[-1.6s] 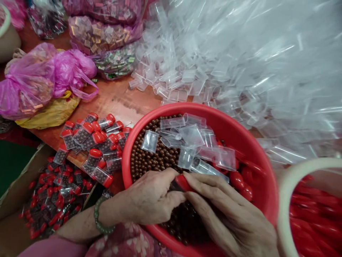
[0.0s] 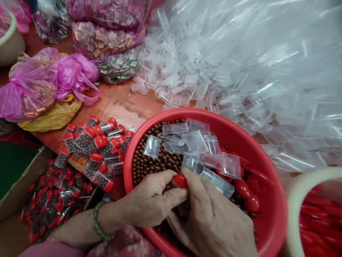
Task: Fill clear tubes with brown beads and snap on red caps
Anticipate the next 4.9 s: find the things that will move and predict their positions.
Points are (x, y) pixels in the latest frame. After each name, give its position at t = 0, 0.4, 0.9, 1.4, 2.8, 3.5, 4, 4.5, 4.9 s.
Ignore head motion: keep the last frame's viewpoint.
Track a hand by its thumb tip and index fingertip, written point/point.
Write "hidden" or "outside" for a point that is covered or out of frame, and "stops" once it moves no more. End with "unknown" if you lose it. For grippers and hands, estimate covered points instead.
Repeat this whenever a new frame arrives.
bead-filled tube with red cap: (178, 184) (159, 199) hidden hidden hidden hidden hidden hidden hidden
clear plastic tube: (152, 147) (152, 147) hidden hidden (162, 169) (188, 184) (202, 198) (190, 193) (180, 178)
red flip cap: (242, 188) (242, 188) (242, 188) (242, 188) (242, 188) (242, 188) (240, 180) (238, 198) (197, 200)
left hand: (205, 198)/(191, 198) (158, 199)/(165, 197) (134, 165)/(143, 152) (160, 176)/(161, 163) (150, 172)/(160, 156) (180, 185)/(189, 171) (210, 202)/(212, 198) (203, 199)/(197, 190) (211, 197)/(191, 179)
right hand: (164, 197)/(182, 165) (163, 211)/(163, 176) (157, 149)/(147, 151) unknown

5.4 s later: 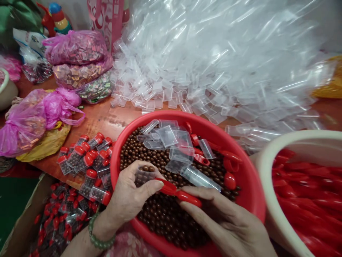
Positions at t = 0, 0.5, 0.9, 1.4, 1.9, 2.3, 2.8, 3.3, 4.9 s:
clear plastic tube: (146, 176) (153, 185) (159, 190) (157, 189) (155, 190) (154, 188) (153, 189) (150, 185) hidden
red flip cap: (177, 193) (178, 189) (186, 188) (180, 188) (160, 183) (157, 181) (159, 180) (151, 175) hidden
left hand: (166, 183)/(158, 176) (177, 197)/(168, 186) (178, 201)/(172, 192) (174, 199)/(170, 193) (177, 203)/(173, 197) (178, 200)/(171, 199) (176, 202)/(175, 195) (169, 189)/(167, 195) (90, 169)/(88, 154)
right hand: (180, 202)/(180, 194) (176, 192)/(177, 184) (185, 190)/(181, 179) (193, 195)/(182, 191) (166, 186)/(162, 185) (152, 207)/(157, 177) (164, 185)/(161, 182) (149, 203)/(150, 167) (198, 186)/(194, 172)

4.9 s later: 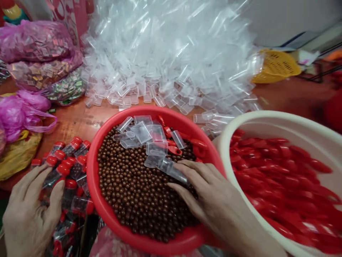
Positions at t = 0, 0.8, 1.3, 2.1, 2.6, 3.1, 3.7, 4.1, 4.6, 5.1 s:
clear plastic tube: (166, 166) (154, 196) (125, 184) (133, 186) (137, 188) (125, 186) (133, 176) (132, 184) (126, 173) (135, 177)
clear plastic tube: (179, 174) (171, 196) (176, 181) (165, 183) (157, 185) (145, 184) (146, 187) stops
red flip cap: (199, 166) (199, 166) (199, 166) (199, 166) (199, 166) (199, 166) (199, 161) (179, 171) (145, 186) (144, 181)
left hand: (61, 184)/(57, 168) (170, 211)/(164, 189) (130, 195)/(131, 176) (137, 189)/(139, 196) (143, 200)/(148, 185) (139, 195)/(140, 176) (150, 193)/(137, 175) (156, 206)/(136, 189) (147, 189)/(133, 176) (153, 194)/(138, 184)
right hand: (172, 179)/(168, 166) (162, 201)/(158, 193) (181, 184)/(170, 178) (169, 190)/(155, 192) (158, 188)/(149, 182) (150, 191)/(140, 184) (196, 160)/(198, 163) unknown

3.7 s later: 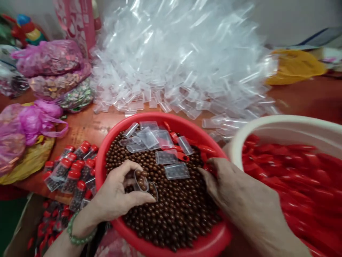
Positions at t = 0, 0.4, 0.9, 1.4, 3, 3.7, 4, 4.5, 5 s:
clear plastic tube: (139, 181) (137, 189) (131, 178) (139, 182) (144, 185) (138, 185) (140, 187) (147, 215) hidden
red flip cap: (208, 168) (185, 177) (147, 192) (145, 187) (142, 179) (127, 179) (129, 178) (138, 203) (128, 242)
left hand: (156, 197)/(143, 179) (162, 211)/(142, 193) (152, 193)/(139, 180) (158, 199)/(144, 188) (154, 201)/(146, 192) (148, 200)/(143, 188) (146, 205)/(145, 192) (134, 179)/(156, 210) (119, 244)/(131, 241)

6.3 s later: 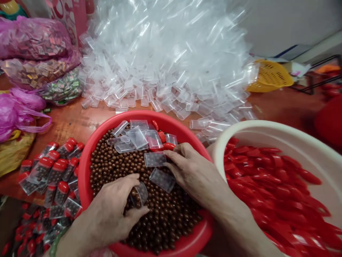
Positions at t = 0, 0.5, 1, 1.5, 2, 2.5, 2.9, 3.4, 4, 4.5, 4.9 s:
clear plastic tube: (139, 195) (143, 201) (136, 201) (129, 205) (129, 203) (122, 198) (130, 203) (132, 202) (135, 200) (131, 202) (129, 194)
red flip cap: (169, 156) (169, 165) (167, 178) (158, 190) (166, 187) (155, 199) (151, 208) (144, 213) (163, 191) (140, 195) (155, 185)
left hand: (142, 204)/(142, 186) (147, 210)/(144, 194) (144, 216)/(145, 185) (141, 222)/(141, 196) (146, 218)/(141, 207) (144, 207)/(135, 193) (139, 211)/(141, 202) (129, 212)/(143, 213) (142, 208)/(150, 197) (142, 210)/(149, 201) (140, 205)/(145, 195)
right hand: (168, 159)/(163, 157) (166, 166)/(161, 165) (161, 184)/(155, 176) (156, 187)/(154, 168) (164, 184)/(167, 175) (154, 199)/(151, 192) (154, 197)/(151, 190) (140, 207)/(143, 205) (162, 191)/(159, 178) (143, 202)/(131, 196) (158, 192)/(151, 182)

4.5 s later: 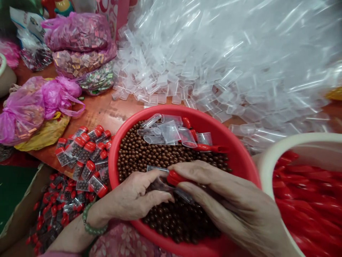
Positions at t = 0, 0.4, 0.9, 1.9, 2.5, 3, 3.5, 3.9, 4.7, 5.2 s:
clear plastic tube: (160, 186) (159, 178) (157, 182) (150, 176) (152, 177) (153, 189) hidden hidden hidden hidden
red flip cap: (177, 178) (192, 174) (162, 172) (154, 166) (153, 166) (152, 175) hidden hidden hidden hidden
clear plastic tube: (157, 170) (157, 170) (157, 170) (157, 170) (157, 170) (157, 170) (157, 170) (166, 175) (169, 180) (170, 183)
clear plastic tube: (184, 195) (184, 195) (184, 195) (184, 195) (184, 195) (184, 195) (184, 195) (178, 189) (191, 176) (201, 177)
left hand: (172, 195)/(179, 190) (170, 190)/(175, 183) (166, 191)/(175, 184) (166, 181)/(162, 191) (160, 168)/(168, 181) (146, 156)/(162, 180) unknown
right hand: (178, 186)/(170, 175) (193, 181)/(189, 169) (164, 176)/(161, 173) (146, 185)/(149, 157) (145, 185)/(147, 158) (141, 188)/(143, 164) (183, 181)/(176, 168) (179, 189)/(171, 184) (207, 181)/(183, 161) (219, 174)/(202, 175)

